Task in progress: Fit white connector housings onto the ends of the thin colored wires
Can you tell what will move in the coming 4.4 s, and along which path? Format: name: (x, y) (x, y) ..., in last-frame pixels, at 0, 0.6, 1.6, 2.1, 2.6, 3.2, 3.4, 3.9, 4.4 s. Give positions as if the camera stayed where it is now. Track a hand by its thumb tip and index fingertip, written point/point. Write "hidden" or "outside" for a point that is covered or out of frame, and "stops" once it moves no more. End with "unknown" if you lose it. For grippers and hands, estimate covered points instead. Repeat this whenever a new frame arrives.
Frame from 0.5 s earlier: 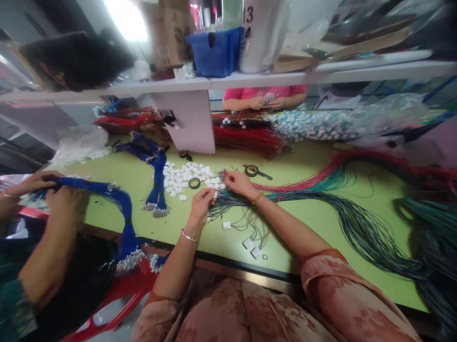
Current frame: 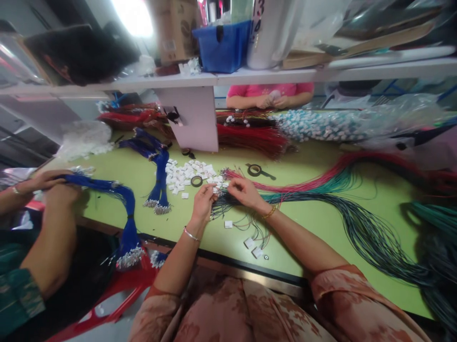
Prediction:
white connector housing: (216, 190) (220, 188) (221, 192) (223, 195) (228, 192) (229, 192) stops
left hand: (215, 186)/(214, 184) (222, 191)/(222, 184) (221, 188)/(220, 188) (224, 191)/(222, 191) (229, 188)/(230, 187) (230, 189)/(231, 188) stops
right hand: (228, 189)/(231, 193) (222, 191)/(229, 193) (228, 194)/(228, 195) (225, 197)/(228, 201) (239, 172)/(239, 175) (237, 185)/(237, 190) (235, 190)/(239, 194) (235, 198)/(239, 204) (233, 195)/(240, 201)

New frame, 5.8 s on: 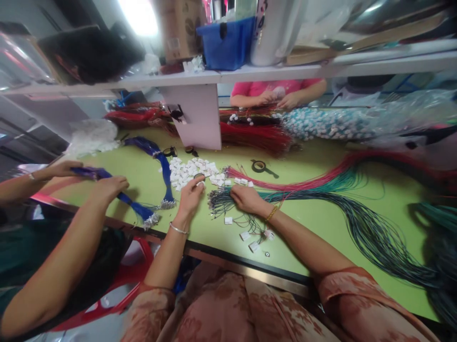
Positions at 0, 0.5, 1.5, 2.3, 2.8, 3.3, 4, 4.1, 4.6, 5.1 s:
white connector housing: (201, 181) (208, 182) (216, 184) (221, 186) (219, 184) (222, 186) (221, 184) (221, 184) (222, 185) (224, 190)
left hand: (204, 184)/(202, 178) (210, 178)/(208, 179) (216, 182)/(216, 183) (221, 183)/(222, 182) (218, 181)/(218, 180) (222, 183)/(222, 183) (220, 181)/(221, 180) (220, 181)/(221, 180) (222, 183)/(223, 181) (226, 187)/(226, 186)
right hand: (232, 194)/(233, 197) (235, 193)/(237, 196) (224, 187)/(226, 189) (225, 186)/(229, 191) (229, 183)/(233, 188) (226, 185)/(230, 190) (227, 184)/(231, 190) (227, 184)/(231, 190) (225, 186)/(230, 192) (235, 181)/(235, 186)

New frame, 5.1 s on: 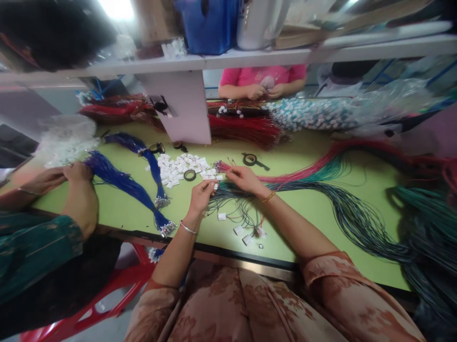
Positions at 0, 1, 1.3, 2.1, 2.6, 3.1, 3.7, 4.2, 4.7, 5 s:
white connector housing: (215, 186) (216, 178) (217, 178) (223, 181) (220, 181) (221, 180) (224, 179) (226, 180) (239, 186) (248, 201)
left hand: (217, 183)/(218, 182) (217, 175)/(215, 175) (218, 173)/(216, 174) (223, 177)/(221, 179) (220, 177)/(221, 179) (222, 176)/(221, 177) (224, 177)/(224, 176) (227, 177)/(227, 176) (238, 190)/(243, 185) (273, 244)/(277, 241)
right hand: (226, 176)/(227, 182) (224, 173)/(224, 175) (228, 178)/(228, 179) (228, 184)/(229, 187) (230, 161)/(233, 166) (232, 162)/(233, 166) (229, 179)/(231, 183) (230, 181)/(233, 185) (234, 174)/(237, 184) (231, 180)/(233, 182)

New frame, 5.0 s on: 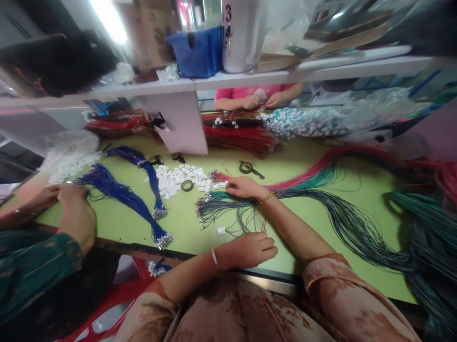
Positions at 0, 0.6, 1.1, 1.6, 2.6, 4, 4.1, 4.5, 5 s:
white connector housing: (243, 211) (263, 241) stops
white connector housing: hidden hidden (188, 181) (200, 187) (209, 190) (205, 190) (207, 191) (210, 190) (214, 192)
left hand: (269, 256)/(274, 253) (202, 192)/(206, 193) (191, 181)/(189, 181) (198, 185)/(197, 184) (211, 189)/(211, 186) (205, 187)/(206, 187) (207, 188)/(208, 187) (209, 187)/(211, 185) (214, 189)/(216, 186)
right hand: (227, 190)/(230, 191) (221, 202)/(221, 204) (215, 196)/(218, 197) (208, 189)/(210, 192) (211, 192)/(215, 197) (217, 186)/(217, 188) (216, 188)/(217, 190) (219, 189)/(220, 191) (218, 194)/(220, 197)

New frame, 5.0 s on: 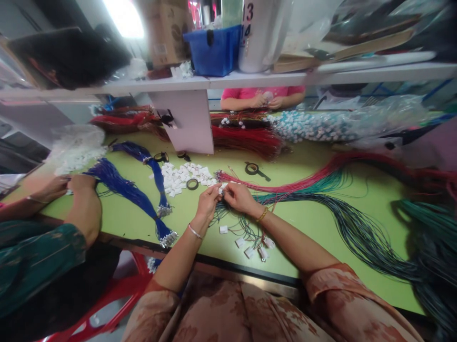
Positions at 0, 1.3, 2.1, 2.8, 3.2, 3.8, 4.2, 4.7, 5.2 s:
black tape roll: (251, 168) (251, 168) (251, 168) (251, 168) (252, 168) (249, 186) (250, 188) (245, 187) (234, 201)
white connector housing: (221, 191) (222, 191) (221, 191) (223, 191) (227, 200) (229, 197) (231, 201) (229, 200) (220, 194)
left hand: (221, 188)/(222, 185) (222, 189)/(222, 188) (220, 187)/(219, 188) (224, 188)/(221, 191) (240, 202)/(234, 201) (242, 192)/(237, 188) (244, 196)/(240, 196) (240, 198)/(240, 197) (231, 192)/(230, 193)
right hand: (225, 194)/(226, 197) (220, 172)/(220, 174) (229, 190)/(232, 193) (227, 190)/(230, 194) (252, 174)/(253, 171) (252, 179)/(247, 186) (254, 182)/(248, 189) (248, 182)/(243, 188) (236, 206)/(239, 208)

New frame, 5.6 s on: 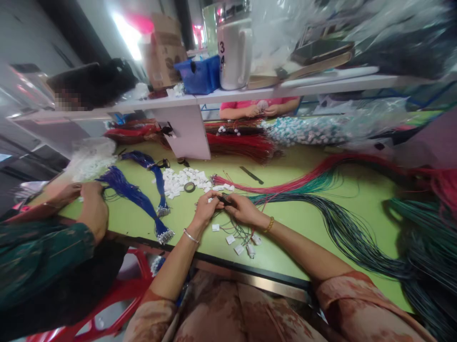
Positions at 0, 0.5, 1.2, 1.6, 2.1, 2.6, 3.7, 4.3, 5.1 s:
black tape roll: (222, 201) (225, 201) (226, 193) (225, 197) (224, 187) (226, 196) (231, 215) (269, 176) (270, 174)
white connector housing: (210, 200) (212, 204) (221, 209) (220, 208) (216, 207) hidden (223, 212) hidden hidden
left hand: (222, 198)/(221, 196) (223, 200)/(221, 201) (228, 207)/(232, 208) (228, 207)/(226, 205) (227, 204)/(222, 197) (224, 202)/(221, 207) (231, 207)/(229, 210) (239, 225)/(242, 227) (236, 217)/(236, 212)
right hand: (227, 207)/(226, 205) (229, 211)/(222, 204) (223, 198)/(226, 201) (229, 196)/(233, 198) (226, 190)/(232, 189) (227, 198)/(232, 199) (232, 230)/(237, 236) (269, 172)/(270, 170) (222, 205)/(224, 207)

